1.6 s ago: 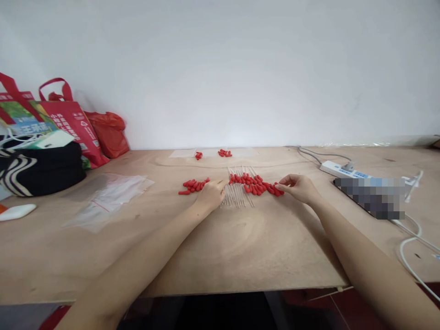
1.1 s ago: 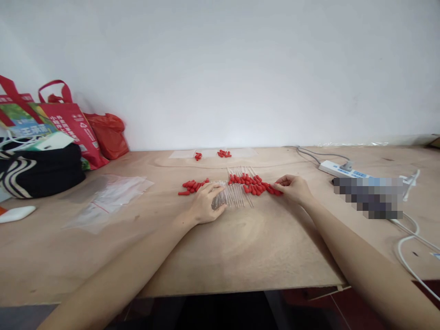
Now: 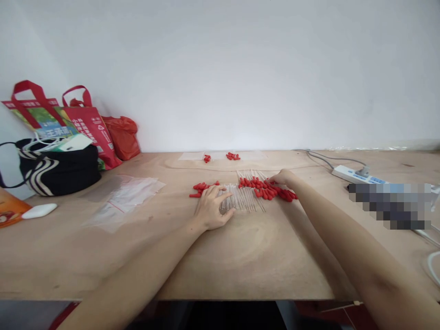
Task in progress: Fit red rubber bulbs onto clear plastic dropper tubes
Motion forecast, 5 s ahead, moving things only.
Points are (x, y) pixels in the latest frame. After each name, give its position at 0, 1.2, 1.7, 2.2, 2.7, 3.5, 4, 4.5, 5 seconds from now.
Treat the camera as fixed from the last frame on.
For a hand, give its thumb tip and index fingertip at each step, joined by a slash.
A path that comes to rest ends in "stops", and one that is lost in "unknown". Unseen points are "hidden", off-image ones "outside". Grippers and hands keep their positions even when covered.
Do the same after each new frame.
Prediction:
red rubber bulb: (268, 182) (243, 208) (251, 206) (273, 177) (289, 180) (281, 190) hidden hidden hidden
clear dropper tube: (263, 175) (233, 208) (229, 205) (214, 187) (225, 185) hidden hidden hidden hidden
left hand: (232, 211)/(233, 196) (233, 206)/(235, 210) (226, 204)/(228, 207) (214, 193)/(220, 185) (226, 188)/(230, 179) (241, 207)/(243, 190) (239, 211)/(241, 190) (240, 215)/(234, 185) (240, 207)/(235, 183)
right hand: (266, 180)/(275, 182) (248, 208)/(246, 210) (255, 208)/(256, 212) (276, 183)/(271, 180) (289, 181)/(294, 187) (282, 188)/(287, 192) (283, 179)/(285, 184) (260, 175)/(269, 177) (266, 186)/(266, 187)

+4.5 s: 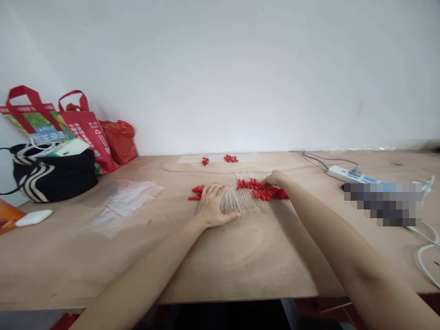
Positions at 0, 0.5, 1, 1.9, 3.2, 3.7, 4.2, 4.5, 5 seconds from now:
red rubber bulb: (265, 182) (264, 186) (246, 207) (248, 213) (280, 184) hidden hidden hidden hidden
clear dropper tube: hidden (253, 179) (235, 208) (237, 212) (240, 194) hidden hidden hidden hidden
red rubber bulb: hidden hidden hidden hidden hidden hidden hidden (258, 181) (255, 193)
left hand: (239, 216)/(232, 187) (239, 208)/(233, 185) (235, 206)/(236, 208) (231, 209)/(233, 213) (244, 201)/(247, 197) (251, 234)/(253, 204) (249, 212)/(249, 199) (249, 212)/(245, 190) (231, 192)/(235, 179)
right hand: (257, 177)/(266, 178) (263, 188)/(263, 188) (249, 207)/(245, 204) (253, 217)/(255, 219) (280, 182)/(282, 185) (283, 180)/(283, 189) (261, 176)/(263, 182) (256, 179)/(260, 181) (253, 186)/(255, 191)

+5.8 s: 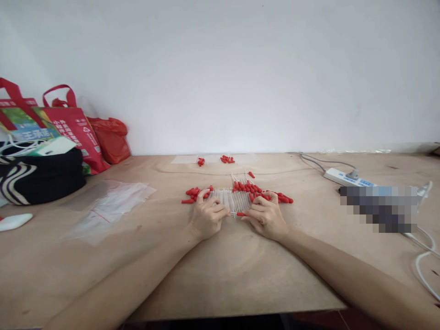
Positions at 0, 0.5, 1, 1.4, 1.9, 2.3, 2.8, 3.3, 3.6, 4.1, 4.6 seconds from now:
red rubber bulb: (241, 214) (242, 215) (263, 202) (277, 177) (279, 187) (277, 189) hidden hidden hidden hidden hidden
clear dropper tube: (230, 214) (231, 214) (225, 203) (230, 189) (235, 198) hidden hidden hidden hidden hidden hidden
red rubber bulb: (252, 175) (252, 175) (252, 175) (252, 175) (252, 175) (252, 175) (248, 173) (269, 185) (278, 182) (279, 181) hidden
left hand: (226, 210)/(229, 213) (226, 210)/(229, 214) (220, 204)/(222, 206) (223, 196)/(234, 188) (241, 206)/(245, 198) (245, 217)/(244, 201) (240, 217)/(240, 205) (243, 216)/(241, 202) (237, 191)/(237, 187) (235, 183)/(231, 180) (230, 178)/(226, 170)
right hand: (243, 216)/(244, 217) (245, 218)/(246, 220) (257, 203)/(255, 205) (282, 179)/(282, 178) (281, 186)/(282, 189) (283, 183)/(284, 190) (249, 176)/(253, 178) (272, 188)/(276, 189) (278, 185)/(278, 182) (277, 182)/(278, 189) (281, 178)/(280, 184)

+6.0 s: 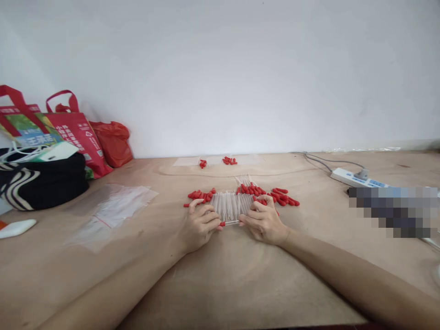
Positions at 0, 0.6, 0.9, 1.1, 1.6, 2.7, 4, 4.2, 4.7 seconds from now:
red rubber bulb: (222, 224) (177, 198) (177, 201) hidden hidden hidden hidden hidden hidden
clear dropper tube: (232, 223) (251, 199) (244, 203) hidden hidden hidden hidden hidden hidden
red rubber bulb: hidden hidden hidden hidden (246, 186) (233, 225) (275, 190) (277, 190) hidden
clear dropper tube: hidden hidden hidden hidden (240, 179) (224, 225) (215, 209) (216, 211) hidden
left hand: (222, 224)/(220, 228) (182, 198)/(180, 190) (187, 196)/(183, 191) (180, 193)/(182, 192) (177, 193)/(178, 190) (221, 223)/(222, 225) (223, 217)/(222, 201) (225, 223)/(224, 202) (210, 204)/(213, 198)
right hand: (241, 222)/(240, 222) (254, 199)/(250, 198) (246, 201)/(244, 199) (250, 190)/(249, 194) (242, 185)/(246, 189) (240, 226)/(241, 228) (280, 189)/(283, 194) (279, 186)/(281, 190) (251, 183)/(257, 186)

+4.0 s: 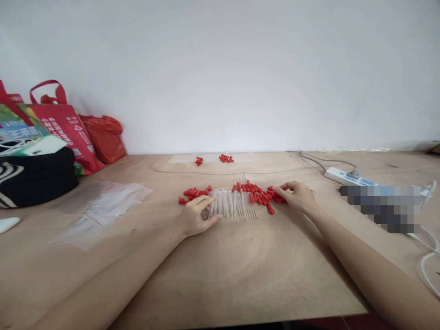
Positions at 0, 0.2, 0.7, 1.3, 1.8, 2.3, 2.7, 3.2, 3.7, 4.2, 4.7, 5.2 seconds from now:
red rubber bulb: hidden hidden (248, 183) (234, 211) (229, 218) (243, 203) (270, 180) (267, 187) hidden hidden hidden hidden
clear dropper tube: hidden hidden (245, 177) (221, 211) (221, 217) (205, 204) (207, 194) (210, 214) hidden hidden hidden hidden
left hand: (218, 215)/(218, 198) (220, 220)/(219, 200) (206, 201)/(209, 195) (220, 217)/(222, 204) (219, 215)/(221, 217) (200, 206)/(204, 202) (202, 199)/(210, 191) (212, 211)/(213, 195) (213, 232)/(217, 199) (212, 219)/(219, 205) (213, 221)/(219, 202) (211, 212)/(214, 193)
right hand: (276, 187)/(279, 192) (274, 184)/(276, 188) (247, 181)/(253, 185) (238, 214)/(240, 214) (236, 218)/(234, 218) (250, 203)/(246, 201) (274, 185)/(272, 184) (268, 190)/(270, 191) (268, 188)/(271, 192) (247, 186)/(249, 189) (238, 188)/(239, 186) (248, 189)/(248, 190)

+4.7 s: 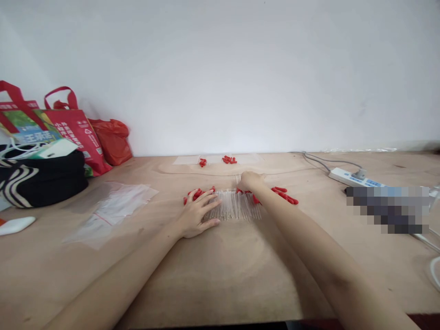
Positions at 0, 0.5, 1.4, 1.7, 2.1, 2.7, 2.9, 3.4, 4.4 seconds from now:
red rubber bulb: (241, 188) (248, 187) (238, 219) (239, 221) (263, 217) (279, 182) (281, 183) (286, 189) hidden
clear dropper tube: (237, 180) (236, 178) (229, 219) (229, 220) (214, 211) (237, 193) (238, 196) hidden hidden
left hand: (218, 221)/(223, 203) (216, 213)/(219, 193) (224, 215)/(225, 219) (224, 216)/(225, 222) (212, 211)/(214, 215) (231, 201)/(241, 193) (237, 201)/(248, 194) (248, 214)/(250, 200) (227, 215)/(228, 205)
right hand: (242, 189)/(243, 187) (252, 190)/(252, 191) (244, 219)/(243, 219) (246, 223)/(244, 223) (257, 216)/(259, 220) (282, 183)/(284, 182) (283, 183)/(287, 185) (285, 188)/(289, 193) unknown

